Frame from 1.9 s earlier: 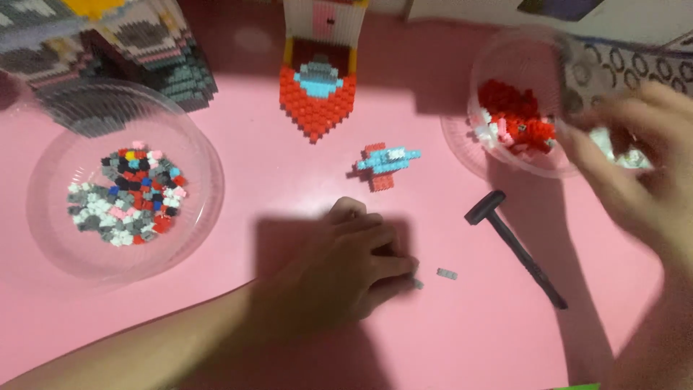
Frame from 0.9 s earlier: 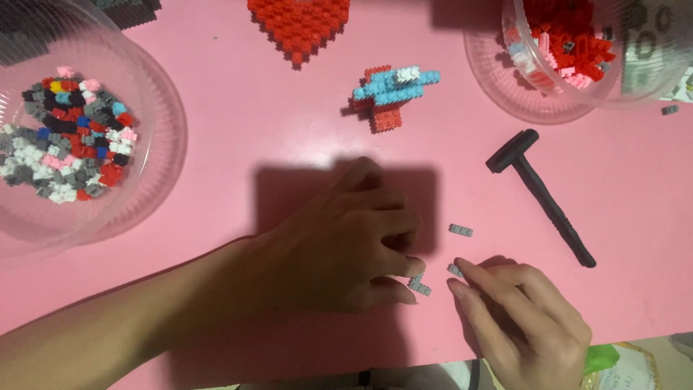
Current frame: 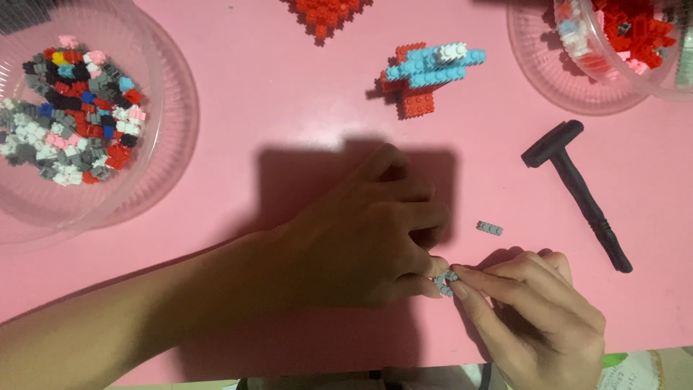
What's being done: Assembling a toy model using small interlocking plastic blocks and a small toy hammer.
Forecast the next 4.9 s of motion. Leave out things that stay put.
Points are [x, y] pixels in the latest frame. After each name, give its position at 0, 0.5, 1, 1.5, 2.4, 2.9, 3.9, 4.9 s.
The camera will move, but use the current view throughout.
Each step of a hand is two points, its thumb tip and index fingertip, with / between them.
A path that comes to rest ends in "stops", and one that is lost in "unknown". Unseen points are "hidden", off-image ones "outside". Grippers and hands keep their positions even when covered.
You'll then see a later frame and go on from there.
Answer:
left hand: [438, 308]/[425, 286] [438, 304]/[420, 291] [438, 300]/[411, 288] [426, 326]/[438, 269] [434, 308]/[440, 286] [430, 313]/[425, 273] [445, 273]/[438, 266] [434, 294]/[422, 276]
right hand: [457, 287]/[463, 268] [461, 294]/[464, 269] [471, 284]/[471, 283] [452, 305]/[476, 276] [466, 295]/[477, 276] [492, 272]/[516, 235] [75, 73]/[73, 54] outside/[18, 79]

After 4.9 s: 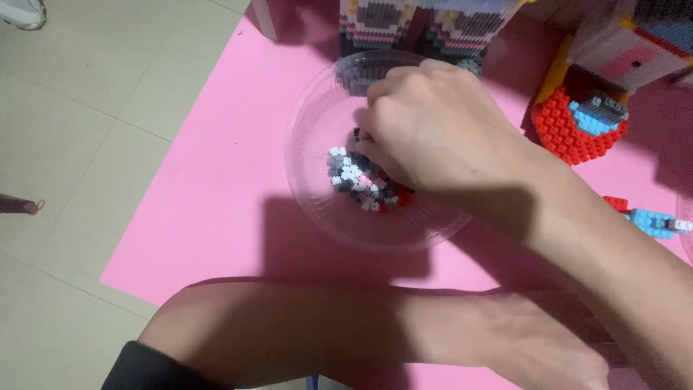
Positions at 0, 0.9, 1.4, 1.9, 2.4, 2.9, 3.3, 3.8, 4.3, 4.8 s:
gray block frame assembly: hidden outside outside outside outside [614, 387] [603, 384] stops
tiny gray block: hidden outside outside outside outside [600, 385] stops
left hand: outside/[560, 375] outside/[594, 362] outside/[597, 376] outside/[596, 372] outside/[576, 368] outside/[567, 367] outside/[561, 367] outside/[527, 366] [549, 382]/[521, 366] [554, 385]/[527, 365]
right hand: [365, 147]/[384, 135] outside outside outside outside outside/[616, 374] outside/[613, 379] outside/[610, 383] outside outside/[603, 388]

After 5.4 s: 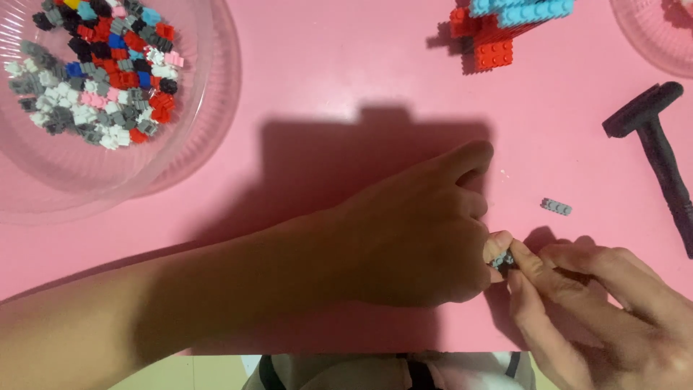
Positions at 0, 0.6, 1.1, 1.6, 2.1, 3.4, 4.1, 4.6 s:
left hand: [483, 274]/[416, 272] [502, 266]/[425, 267] [468, 273]/[411, 277] [488, 274]/[421, 274] [476, 271]/[418, 275] [498, 265]/[421, 273] [472, 274]/[416, 275] [507, 269]/[429, 273]
right hand: [520, 270]/[517, 263] [519, 267]/[521, 243] [510, 275]/[510, 257] [514, 277]/[515, 254] [518, 277]/[511, 254] [517, 271]/[516, 249] [526, 269]/[510, 248] [526, 260]/[519, 246]

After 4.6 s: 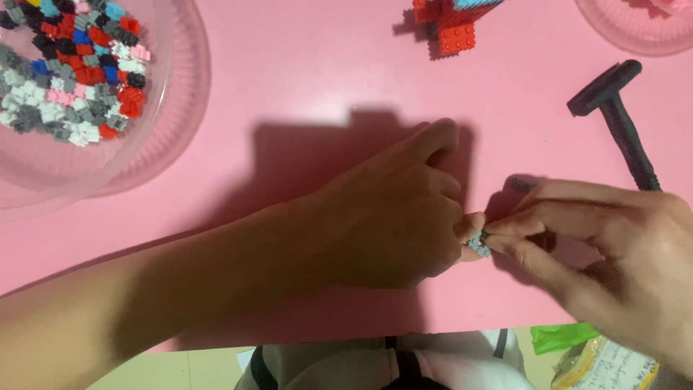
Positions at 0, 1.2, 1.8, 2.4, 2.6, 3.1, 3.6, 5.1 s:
gray block frame assembly: [479, 243] [484, 249] [503, 259] [492, 257] [491, 251] [486, 248] [493, 243] [520, 238]
left hand: [481, 245]/[408, 256] [491, 251]/[433, 259] [484, 264]/[479, 251] [474, 264]/[454, 247] [467, 260]/[447, 248] [463, 257]/[448, 246] [477, 258]/[448, 251] [527, 219]/[498, 238]
right hand: [501, 238]/[495, 225] [519, 274]/[512, 229] [495, 265]/[512, 242] [480, 260]/[506, 239] [476, 256]/[503, 232] [478, 248]/[502, 224] [493, 249]/[504, 225] [547, 227]/[521, 232]

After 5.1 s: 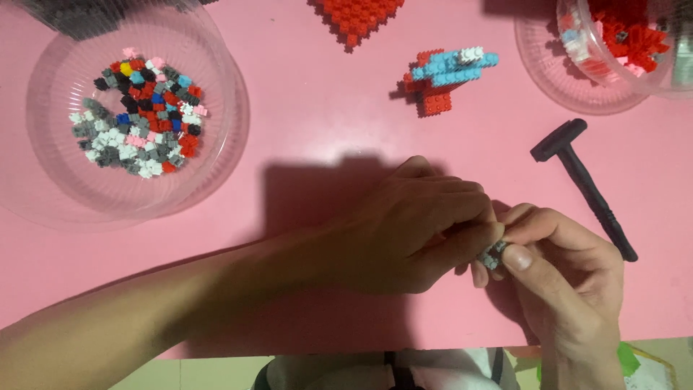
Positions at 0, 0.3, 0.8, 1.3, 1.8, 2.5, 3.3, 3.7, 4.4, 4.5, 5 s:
black toy hammer: [585, 185] [585, 185] [585, 185] [585, 185] [585, 185] [585, 185] [585, 185] [583, 188] [547, 259] [568, 268] [547, 269]
gray block frame assembly: [493, 256] [492, 258] [491, 260] [488, 260] [484, 256] [502, 243] [476, 220] [476, 217] [470, 216] stops
left hand: [493, 238]/[474, 255] [492, 239]/[470, 259] [494, 246]/[463, 259] [487, 235]/[467, 267] [489, 233]/[461, 260] [499, 250]/[468, 246] [463, 235]/[471, 220] [462, 242]/[472, 219] [466, 227]/[464, 217] [467, 229]/[464, 218] [457, 250]/[468, 212]
right hand: [515, 248]/[496, 252] [513, 255]/[495, 256] [508, 255]/[488, 255] [509, 254]/[488, 254] [508, 250]/[492, 254] [513, 243]/[499, 237] [547, 232]/[550, 223] [607, 233]/[630, 226] [584, 295]/[581, 292] [592, 294]/[587, 293] [584, 304]/[585, 300]

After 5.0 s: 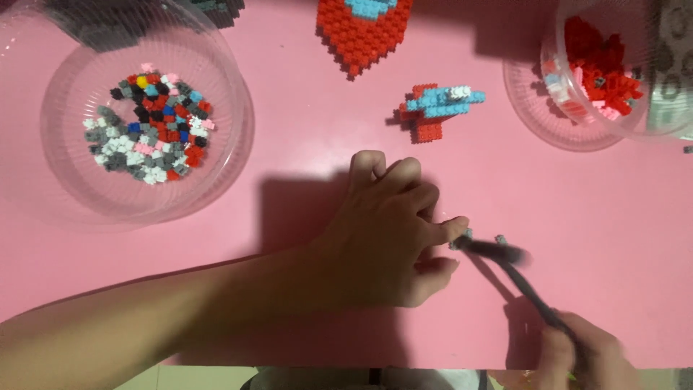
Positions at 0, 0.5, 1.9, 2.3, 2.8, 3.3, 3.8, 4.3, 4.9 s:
black toy hammer: [533, 296] [534, 304] [585, 241] stops
gray block frame assembly: [460, 238] [461, 240] [465, 267] [479, 270] [482, 285] [472, 278] [471, 277] [468, 274] [463, 277]
long gray block: [501, 241] [501, 241] [501, 241] [501, 241] [501, 241] [501, 241] [506, 250] [482, 278] [498, 262]
left hand: [446, 271]/[458, 235] [455, 297]/[457, 233] [461, 284]/[458, 262] [462, 287]/[462, 269] [475, 302]/[468, 286] [448, 308]/[457, 270] [466, 294]/[457, 280] [456, 278]/[450, 267] [457, 288]/[444, 272]
right hand: [567, 332]/[569, 329] [552, 332]/[545, 324] [481, 276]/[500, 272] [483, 274]/[491, 262] [458, 291]/[496, 274] [480, 298]/[507, 255] [510, 271]/[506, 239] [476, 294]/[490, 260] [491, 272]/[510, 241]

